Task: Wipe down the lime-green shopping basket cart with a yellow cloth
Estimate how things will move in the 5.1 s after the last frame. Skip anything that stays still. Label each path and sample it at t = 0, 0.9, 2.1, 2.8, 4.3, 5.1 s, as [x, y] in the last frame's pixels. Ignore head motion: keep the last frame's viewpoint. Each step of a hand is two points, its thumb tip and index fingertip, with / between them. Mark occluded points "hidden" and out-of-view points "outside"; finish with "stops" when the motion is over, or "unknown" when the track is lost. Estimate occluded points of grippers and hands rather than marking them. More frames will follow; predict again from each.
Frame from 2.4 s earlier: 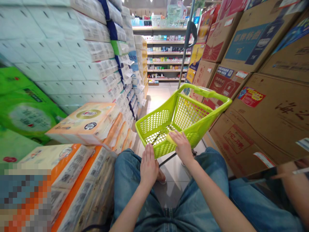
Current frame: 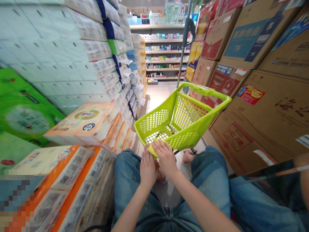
yellow cloth: [154, 149] [176, 136] [167, 140] [172, 138] [184, 130] [181, 129]
left hand: [154, 160]/[152, 145] [154, 159]/[151, 144] [154, 159]/[152, 145] [154, 159]/[151, 144] [154, 159]/[152, 144] [176, 143]/[177, 130]
right hand: [161, 153]/[151, 144] [181, 143]/[172, 131] [175, 146]/[165, 135] [179, 144]/[169, 133] [189, 136]/[182, 126] [186, 135]/[179, 126]

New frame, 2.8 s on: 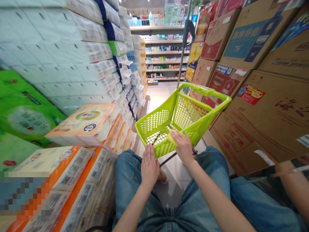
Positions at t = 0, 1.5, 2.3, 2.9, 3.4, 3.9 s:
lime-green shopping basket cart: [176, 122] [176, 122] [175, 121] [167, 125] stops
yellow cloth: [172, 138] [185, 130] [182, 129] [164, 136] [200, 118] [190, 125]
left hand: [155, 159]/[152, 145] [155, 159]/[152, 144] [177, 143]/[178, 130] [159, 149]/[159, 138] [164, 151]/[164, 136] [166, 150]/[165, 135]
right hand: [179, 144]/[170, 133] [190, 136]/[182, 126] [186, 135]/[179, 126] [168, 141]/[161, 133] [202, 126]/[195, 115] [196, 131]/[186, 121]

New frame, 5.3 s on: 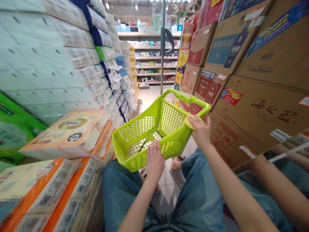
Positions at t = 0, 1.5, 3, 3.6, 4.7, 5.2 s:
yellow cloth: [190, 122] [184, 126] [169, 137] [162, 141] [182, 126] [162, 140]
right hand: [193, 128]/[185, 118] [186, 134]/[179, 123] [176, 142]/[167, 132] [166, 145]/[161, 134] [183, 135]/[178, 123] [162, 146]/[160, 136]

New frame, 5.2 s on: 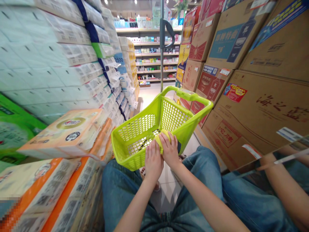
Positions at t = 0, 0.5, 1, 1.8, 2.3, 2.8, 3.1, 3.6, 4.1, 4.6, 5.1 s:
yellow cloth: [161, 139] [193, 119] [161, 139] [196, 118] [161, 140] [162, 140] [182, 127] [163, 137] [161, 139] [188, 121] [160, 138]
right hand: [161, 145]/[159, 135] [197, 125]/[189, 116] [164, 145]/[159, 136] [197, 126]/[187, 119] [165, 146]/[157, 138] [165, 147]/[158, 138] [187, 134]/[177, 125] [167, 141]/[160, 134] [161, 144]/[156, 136] [192, 125]/[183, 119] [161, 143]/[156, 136]

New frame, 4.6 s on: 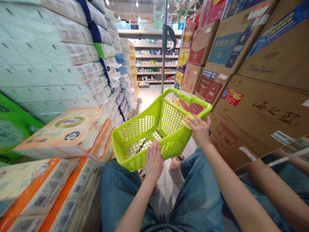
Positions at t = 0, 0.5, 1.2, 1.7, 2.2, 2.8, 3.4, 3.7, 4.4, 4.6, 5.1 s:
yellow cloth: [188, 122] [160, 139] [194, 118] [165, 137] [173, 131] [192, 120] [182, 127] [182, 127] [190, 121] [175, 131] [188, 124]
right hand: [192, 127]/[183, 121] [161, 144]/[157, 137] [197, 124]/[190, 115] [171, 141]/[163, 134] [174, 140]/[168, 130] [194, 129]/[188, 117] [186, 134]/[177, 126] [182, 137]/[175, 126] [192, 130]/[186, 119] [175, 140]/[170, 129] [191, 131]/[183, 122]

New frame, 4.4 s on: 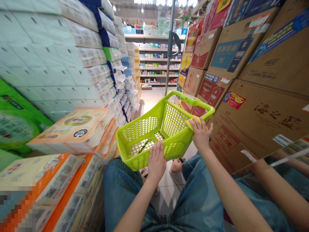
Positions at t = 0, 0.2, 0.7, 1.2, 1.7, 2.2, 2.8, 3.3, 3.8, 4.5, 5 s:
lime-green shopping basket cart: [162, 131] [163, 131] [162, 131] [164, 131] [163, 131] [164, 131] [165, 126] [161, 122] [161, 121] [156, 123] [154, 123]
yellow cloth: [193, 123] [178, 132] [192, 125] [168, 139] [181, 131] [196, 122] [194, 118] [178, 120] [180, 129] [166, 130] [190, 132]
left hand: [163, 156]/[162, 142] [163, 156]/[162, 142] [163, 157]/[162, 142] [163, 156]/[161, 142] [164, 156]/[162, 142] [164, 156]/[163, 142] [157, 144]/[160, 132] [149, 131]/[150, 121] [158, 134]/[164, 121] [160, 141]/[164, 128] [162, 141]/[165, 127]
right hand: [195, 132]/[189, 121] [179, 141]/[173, 130] [193, 133]/[186, 124] [168, 147]/[162, 138] [182, 139]/[176, 129] [199, 126]/[192, 120] [197, 122]/[191, 116] [179, 124]/[174, 118] [188, 137]/[176, 128] [168, 136]/[164, 127] [199, 141]/[186, 128]

